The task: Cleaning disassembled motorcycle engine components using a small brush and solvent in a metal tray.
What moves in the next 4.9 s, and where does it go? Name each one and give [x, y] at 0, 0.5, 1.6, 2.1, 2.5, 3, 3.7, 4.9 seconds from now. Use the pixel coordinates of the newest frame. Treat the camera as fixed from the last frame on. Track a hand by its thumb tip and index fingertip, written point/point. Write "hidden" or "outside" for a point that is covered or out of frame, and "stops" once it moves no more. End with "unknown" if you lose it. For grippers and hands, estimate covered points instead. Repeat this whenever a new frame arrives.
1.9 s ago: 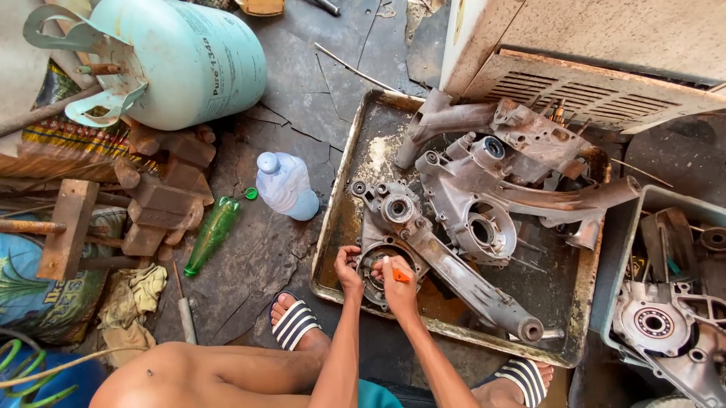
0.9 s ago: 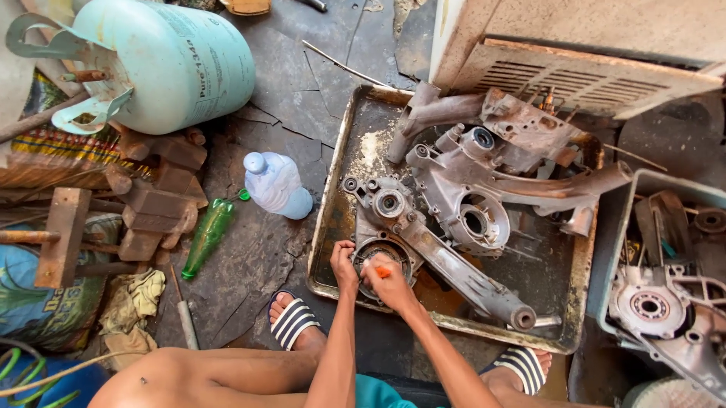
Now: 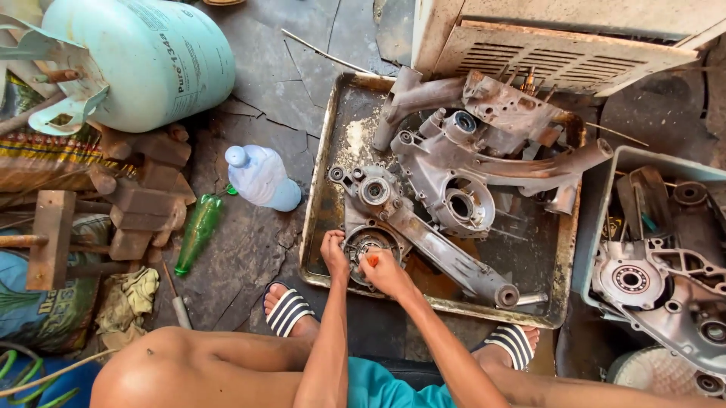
small orange-handled brush: [371, 261] [373, 261] [384, 256] [379, 248] [382, 247] [384, 251] [391, 249] [402, 239]
right hand: [360, 259]/[364, 278] [361, 262]/[365, 278] [372, 251]/[365, 263] [370, 250]/[370, 269] [377, 245]/[379, 263] [372, 250]/[380, 268] [380, 249]/[390, 268] [392, 238]/[394, 255]

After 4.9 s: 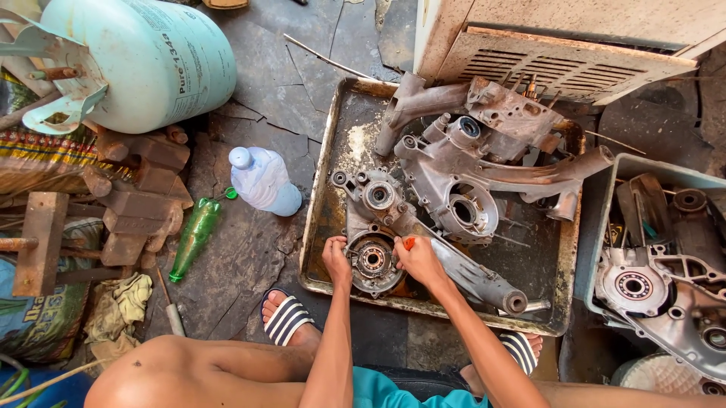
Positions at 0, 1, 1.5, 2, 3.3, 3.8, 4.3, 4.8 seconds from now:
small orange-handled brush: [406, 246] [404, 244] [389, 250] [386, 266] [382, 258] [380, 260] [374, 263] [372, 258]
right hand: [396, 244]/[398, 262] [392, 234]/[387, 250] [381, 244]/[388, 256] [377, 253]/[366, 259] [384, 248]/[371, 254] [378, 253]/[367, 258] [363, 253]/[357, 269] [359, 248]/[359, 268]

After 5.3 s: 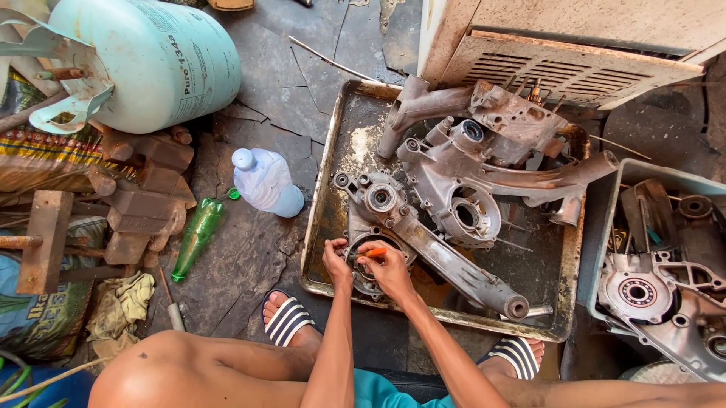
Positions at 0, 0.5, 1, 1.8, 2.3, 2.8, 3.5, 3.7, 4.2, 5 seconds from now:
small orange-handled brush: [371, 254] [369, 255] [366, 254] [371, 248] [378, 247] [386, 245] [384, 248] [384, 251] [377, 255] [394, 245]
right hand: [357, 257]/[358, 253] [355, 257]/[361, 255] [351, 256]/[362, 254] [360, 246]/[366, 250] [367, 245]/[369, 250] [372, 242]/[374, 245] [370, 246]/[370, 248] [371, 249]/[375, 249] [360, 253]/[364, 254] [380, 242]/[384, 245]

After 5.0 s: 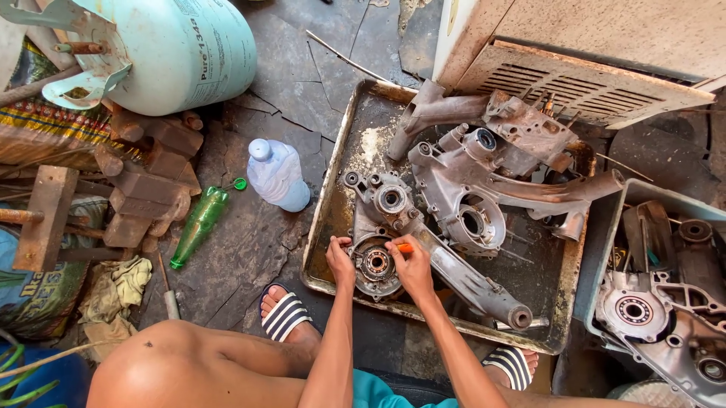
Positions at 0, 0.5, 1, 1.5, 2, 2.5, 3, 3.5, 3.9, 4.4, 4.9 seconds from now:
small orange-handled brush: [400, 248] [399, 246] [402, 239] [404, 243] [389, 262] [380, 269] [375, 271] [379, 266] [372, 273] [373, 268] [376, 267]
right hand: [387, 244]/[390, 247] [389, 242]/[394, 246] [395, 237]/[397, 243] [391, 245]/[391, 246] [382, 260]/[378, 261] [375, 268]/[374, 272] [366, 271]/[363, 273] [366, 265]/[367, 264] [357, 275]/[358, 273] [361, 270]/[361, 271] [366, 271]/[366, 274]

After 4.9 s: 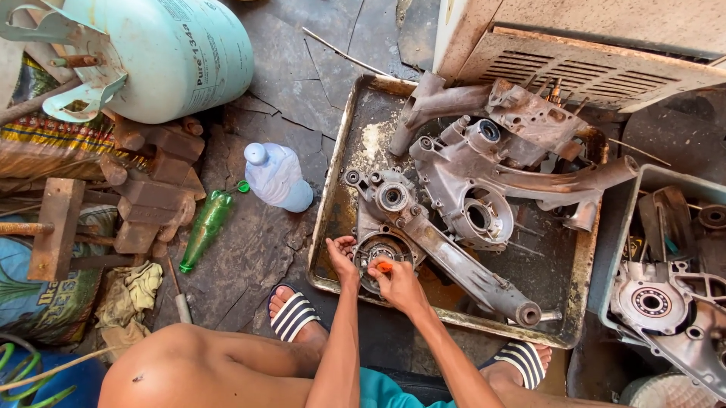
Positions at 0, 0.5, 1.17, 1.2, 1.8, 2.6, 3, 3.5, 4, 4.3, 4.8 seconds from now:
small orange-handled brush: [380, 266] [386, 267] [389, 269] [388, 269] [396, 268] [401, 267] [409, 262] [414, 255] [409, 259] [406, 261] [416, 254]
right hand: [369, 270]/[370, 274] [376, 278]/[376, 278] [383, 278]/[385, 280] [383, 280]/[385, 282] [385, 279]/[388, 281] [392, 278]/[394, 281] [400, 271]/[401, 271] [402, 261]/[402, 261] [401, 264]/[400, 265] [400, 266]/[397, 267] [405, 263]/[404, 263]

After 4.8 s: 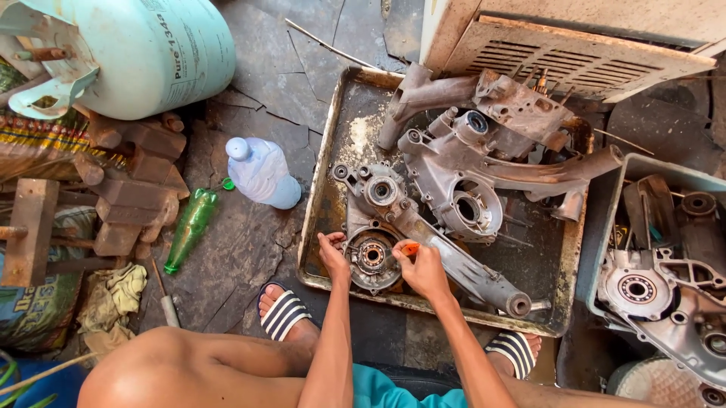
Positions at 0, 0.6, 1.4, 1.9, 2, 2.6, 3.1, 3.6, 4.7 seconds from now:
small orange-handled brush: [407, 249] [399, 262] [402, 253] [402, 252] [399, 254] [387, 246] [386, 244] [387, 247] [402, 257]
right hand: [396, 259]/[395, 258] [390, 271]/[391, 272] [393, 260]/[389, 260] [391, 254]/[387, 251] [385, 252]/[381, 248] [374, 242]/[370, 240] [376, 240]/[372, 239] [372, 245]/[369, 243] [391, 259]/[386, 258]

